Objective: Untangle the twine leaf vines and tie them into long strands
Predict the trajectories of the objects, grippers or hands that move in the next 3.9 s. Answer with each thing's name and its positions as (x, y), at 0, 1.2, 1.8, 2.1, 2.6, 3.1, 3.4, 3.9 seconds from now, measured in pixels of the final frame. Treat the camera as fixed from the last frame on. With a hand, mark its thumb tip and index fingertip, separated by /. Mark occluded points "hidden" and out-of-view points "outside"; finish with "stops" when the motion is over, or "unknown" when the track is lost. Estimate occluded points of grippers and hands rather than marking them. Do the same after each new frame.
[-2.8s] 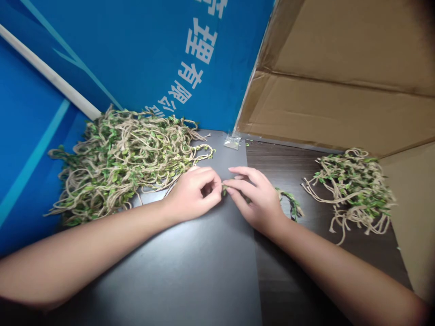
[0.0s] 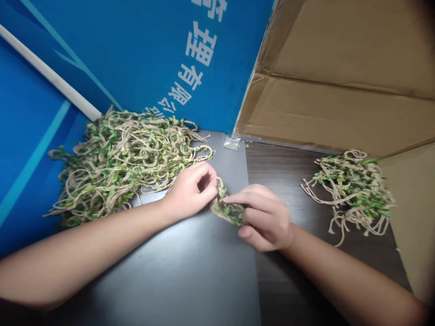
twine leaf vine strand: (228, 210) (231, 188) (225, 188) (228, 174) (230, 188) (229, 194) (231, 192) (227, 192)
left hand: (214, 183)/(214, 185) (216, 193)/(205, 200) (214, 190)/(200, 199) (191, 158)/(183, 167) (201, 169)/(202, 166) (225, 199)/(226, 196) (224, 199)/(228, 196) (221, 194)/(222, 196)
right hand: (239, 239)/(245, 230) (241, 181)/(242, 161) (230, 195)/(225, 197) (247, 186)/(233, 182) (234, 195)/(231, 196) (230, 201)/(235, 211) (232, 198)/(230, 205) (229, 197)/(227, 196)

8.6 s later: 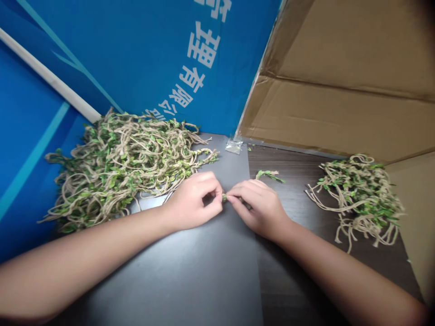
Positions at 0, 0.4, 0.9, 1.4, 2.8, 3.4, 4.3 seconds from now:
twine leaf vine strand: (226, 197) (227, 193) (226, 194) (229, 198) (231, 200) (238, 196) (231, 204)
left hand: (218, 197)/(219, 202) (217, 195)/(218, 200) (217, 194)/(218, 198) (225, 199)/(225, 202) (227, 193)/(222, 198) (224, 194)/(217, 200) (224, 192)/(225, 191)
right hand: (230, 199)/(228, 200) (235, 195)/(232, 197) (231, 197)/(232, 203) (230, 205)/(236, 209) (238, 211)/(237, 216) (243, 214)/(236, 209) (242, 192)/(252, 197)

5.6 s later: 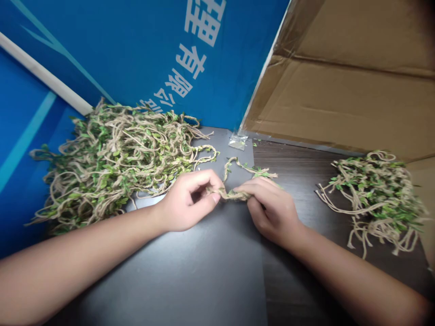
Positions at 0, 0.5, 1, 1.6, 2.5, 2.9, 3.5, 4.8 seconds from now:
twine leaf vine strand: (232, 194) (231, 186) (230, 183) (234, 191) (231, 195) (231, 196) (233, 203) (232, 201)
left hand: (221, 195)/(217, 200) (216, 181)/(212, 191) (214, 174)/(211, 182) (231, 206)/(230, 201) (227, 198)/(226, 199) (226, 200)/(225, 202) (224, 201)/(224, 204) (223, 199)/(222, 203)
right hand: (251, 196)/(235, 196) (244, 199)/(238, 191) (243, 198)/(235, 191) (238, 202)/(227, 184) (237, 202)/(233, 202) (236, 202)/(236, 201) (237, 203)/(237, 205) (240, 205)/(240, 205)

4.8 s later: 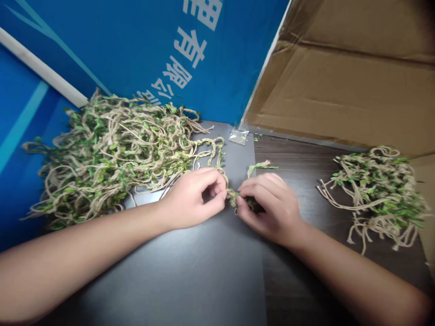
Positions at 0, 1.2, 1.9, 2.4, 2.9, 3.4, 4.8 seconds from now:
twine leaf vine strand: (232, 197) (232, 196) (232, 194) (233, 192) (233, 193) (234, 194) (229, 186)
left hand: (223, 194)/(222, 198) (222, 193)/(222, 196) (221, 192)/(220, 195) (220, 194)/(220, 197) (221, 194)/(220, 198) (218, 194)/(219, 198) (215, 189)/(216, 192)
right hand: (240, 200)/(240, 201) (236, 199)/(237, 197) (239, 197)/(240, 193) (241, 191)/(241, 190) (241, 190)/(241, 193) (244, 194)/(235, 192) (224, 227)/(221, 207)

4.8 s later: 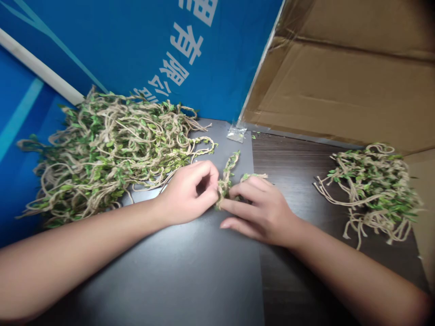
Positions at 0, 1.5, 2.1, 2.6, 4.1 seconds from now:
twine leaf vine strand: (226, 183) (236, 172) (238, 180) (233, 180) (219, 162)
left hand: (212, 186)/(213, 189) (219, 185)/(229, 176) (212, 182)/(220, 182) (193, 167)/(200, 180) (207, 164)/(178, 111)
right hand: (221, 224)/(219, 204) (252, 194)/(239, 174) (259, 182)/(258, 173) (267, 172)/(261, 165) (237, 180)/(245, 178)

